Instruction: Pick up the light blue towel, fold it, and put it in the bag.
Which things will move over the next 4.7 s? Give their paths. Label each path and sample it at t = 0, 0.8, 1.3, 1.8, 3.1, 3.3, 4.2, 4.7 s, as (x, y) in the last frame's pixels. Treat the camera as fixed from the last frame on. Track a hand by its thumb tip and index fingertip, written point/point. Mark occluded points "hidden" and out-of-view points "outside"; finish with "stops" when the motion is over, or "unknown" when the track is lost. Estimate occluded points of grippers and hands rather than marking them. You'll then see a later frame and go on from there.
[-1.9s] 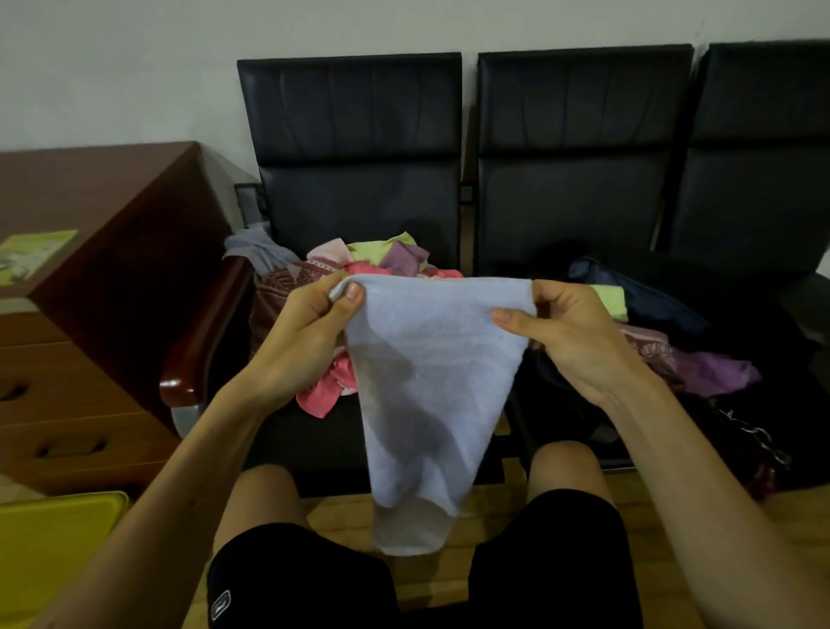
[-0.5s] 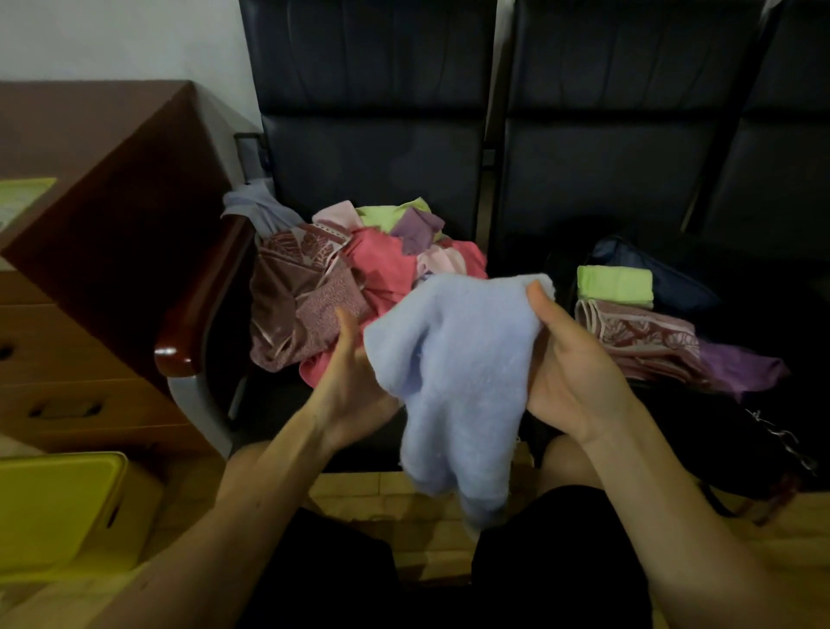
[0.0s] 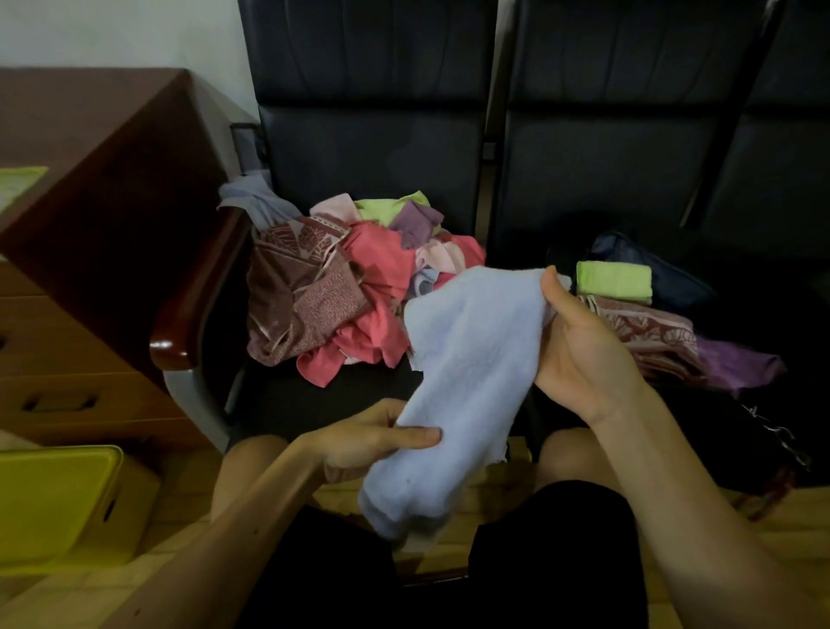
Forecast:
light blue towel: (460, 389) (454, 418) (450, 378) (452, 319) (450, 398) (447, 391) (480, 421) (464, 447)
left hand: (440, 433)/(450, 438) (432, 392)/(432, 360) (417, 278)/(433, 248) (412, 222)/(407, 194) (390, 297)/(363, 305) (386, 294)/(359, 303) (321, 272)/(414, 293) (422, 371)/(424, 369)
right hand: (538, 274)/(496, 273) (488, 345)/(478, 329) (512, 270)/(517, 230) (523, 233)/(520, 206) (521, 261)/(516, 264) (521, 275)/(525, 288) (522, 333)/(477, 318) (496, 399)/(489, 359)

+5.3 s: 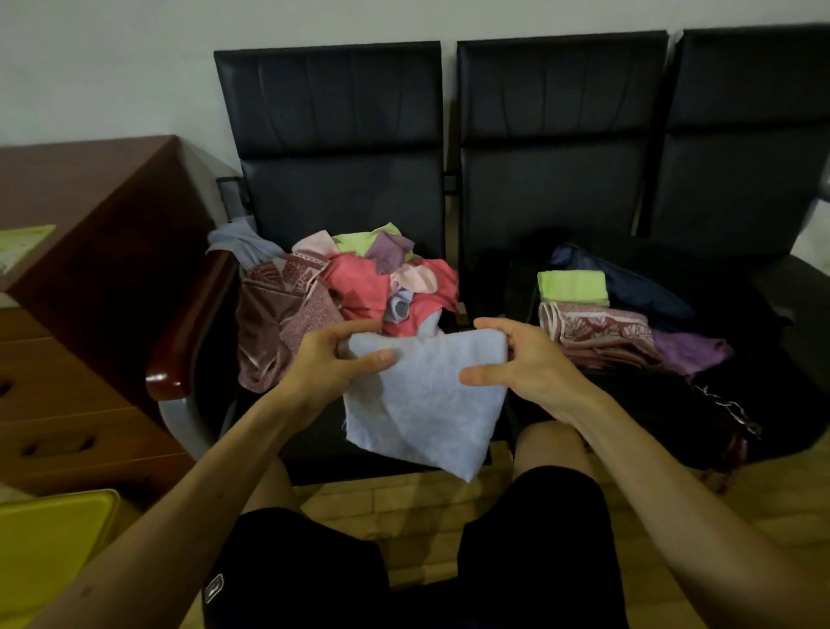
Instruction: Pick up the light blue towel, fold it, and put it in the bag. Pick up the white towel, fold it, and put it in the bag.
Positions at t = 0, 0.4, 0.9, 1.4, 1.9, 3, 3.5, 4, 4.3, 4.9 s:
light blue towel: (425, 399) (422, 397) (487, 353) (587, 315) (681, 323) (670, 341) stops
pale blue-white towel with label: (428, 324) (428, 324) (428, 324) (428, 324) (428, 324) (428, 324) (428, 324) (411, 332) (411, 308) (428, 167)
left hand: (395, 353)/(384, 321) (390, 364)/(387, 325) (447, 306)/(438, 294) (532, 267)/(563, 289) (658, 304)/(641, 310) (510, 266)/(509, 266) (403, 386)/(406, 371) (405, 347)/(403, 357) (402, 262)/(400, 269) outside
right hand: (457, 375)/(470, 319) (467, 368)/(473, 343) (531, 327)/(534, 302) (609, 280)/(591, 280) (686, 307)/(693, 295) (548, 273)/(546, 269) (416, 360)/(422, 358) (408, 357)/(412, 359) (428, 286)/(425, 281) (505, 25)/(485, 56)

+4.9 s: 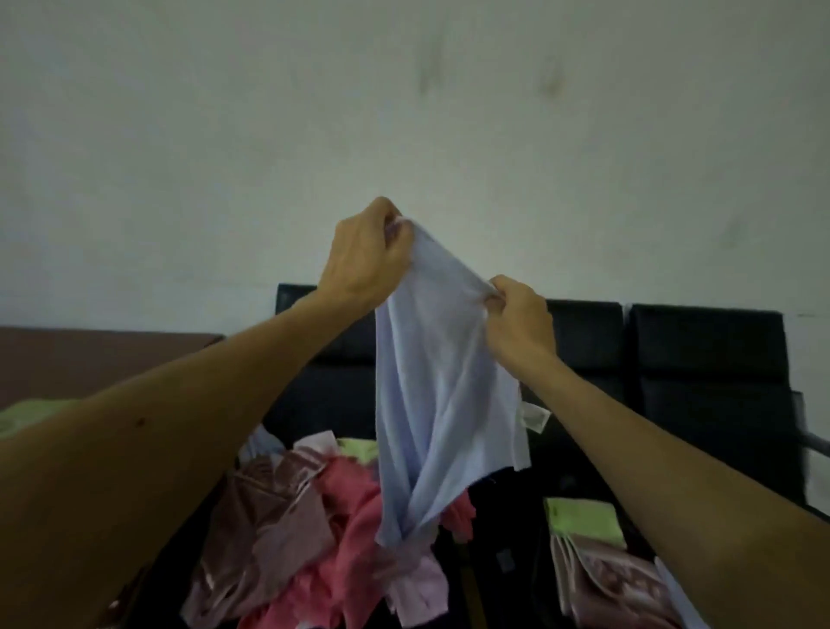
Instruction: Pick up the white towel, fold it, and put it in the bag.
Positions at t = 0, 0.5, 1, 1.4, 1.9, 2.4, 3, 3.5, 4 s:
pale blue-white towel with label: (438, 383) (477, 391) (403, 486) (404, 537) (409, 558) (384, 595) (372, 583) (385, 600) (398, 574)
left hand: (403, 222)/(398, 234) (489, 135)/(402, 145) (330, 98)/(223, 194) (309, 275)/(233, 317) (267, 331)/(174, 365) (261, 350)/(259, 388) (385, 350)/(405, 385) (449, 474)/(462, 394) (369, 354)/(400, 377)
right hand: (500, 296)/(487, 313) (514, 31)/(488, 59) (391, 239)/(468, 249) (570, 377)/(570, 376) (550, 354)/(561, 362) (505, 345)/(536, 388) (420, 338)/(423, 393) (417, 349)/(384, 382) (413, 351)/(426, 426)

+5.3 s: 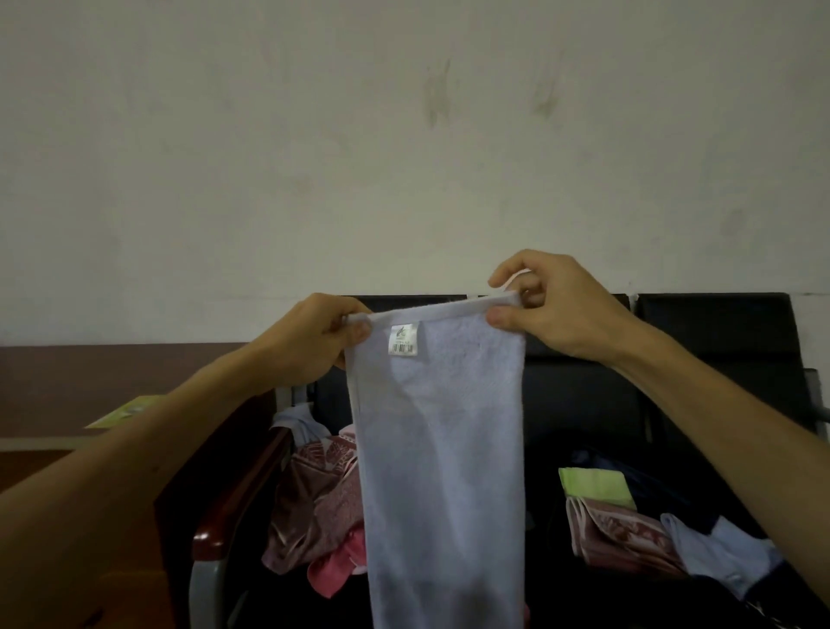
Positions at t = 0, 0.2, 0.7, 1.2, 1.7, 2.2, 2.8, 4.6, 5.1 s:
pale blue-white towel with label: (441, 460) (436, 464) (444, 452) (422, 551) (404, 558) (422, 535) (420, 573) (428, 523) (408, 506)
left hand: (368, 320)/(375, 336) (370, 308)/(376, 328) (411, 306)/(425, 310) (387, 436)/(397, 442) (386, 506)/(394, 517) (411, 534)/(436, 580) (413, 520)/(428, 532) (433, 503)/(437, 485) (412, 486)/(423, 468)
right hand: (482, 316)/(492, 291) (484, 318)/(482, 310) (503, 318)/(486, 333) (433, 537)/(423, 524) (428, 523)/(418, 536) (445, 452)/(440, 456) (446, 524)/(445, 528) (461, 504)/(461, 523) (451, 475)/(428, 496)

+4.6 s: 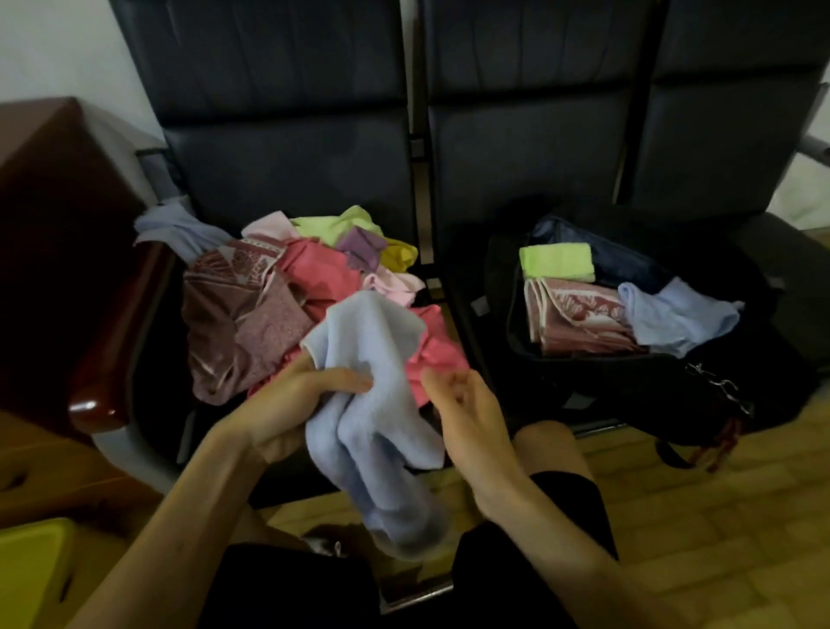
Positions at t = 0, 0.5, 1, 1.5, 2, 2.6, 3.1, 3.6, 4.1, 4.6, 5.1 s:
pale blue-white towel with label: (372, 409) (337, 404) (354, 438) (368, 417) (335, 417) (378, 411) (373, 400) (382, 390) (395, 370) (370, 472) (371, 470)
left hand: (375, 383)/(380, 349) (340, 376)/(353, 337) (321, 376)/(342, 360) (339, 412)/(338, 351) (324, 377)/(334, 336) (312, 352)/(327, 302) (311, 320)/(320, 303) (322, 306)/(311, 331) (306, 272)/(326, 271) (290, 333)/(314, 354) (261, 398)/(365, 425)
right hand: (417, 373)/(418, 396) (400, 352)/(367, 374) (410, 356)/(389, 367) (449, 335)/(427, 340) (391, 404)/(387, 373) (412, 303)/(406, 289) (413, 339)/(411, 319) (434, 291)/(453, 294) (432, 328)/(420, 329) (408, 407)/(382, 417) (418, 368)/(373, 387)

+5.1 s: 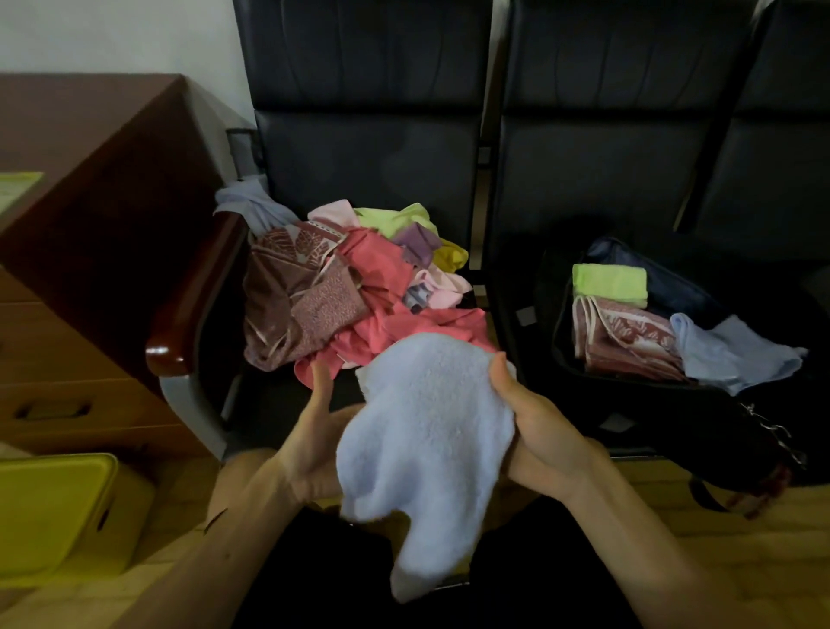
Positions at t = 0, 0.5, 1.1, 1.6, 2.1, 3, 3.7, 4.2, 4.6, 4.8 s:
pale blue-white towel with label: (428, 441) (421, 437) (440, 361) (446, 325) (453, 373) (576, 386) (683, 396) (760, 330) (740, 347) (735, 347)
left hand: (339, 357)/(419, 402) (385, 377)/(394, 383) (390, 316)/(381, 274) (365, 273)/(370, 241) (381, 284)/(380, 277) (517, 276)/(523, 262) (583, 382)/(590, 385) (710, 317)/(691, 308) (703, 338)/(683, 327) (696, 342)/(675, 337)
right hand: (489, 351)/(438, 365) (474, 422)/(471, 421) (474, 344)/(484, 275) (476, 265)/(487, 211) (506, 294)/(509, 282) (564, 399)/(555, 363) (702, 332)/(690, 333) (764, 302)/(767, 303) (751, 330)/(762, 328) (751, 333)/(766, 328)

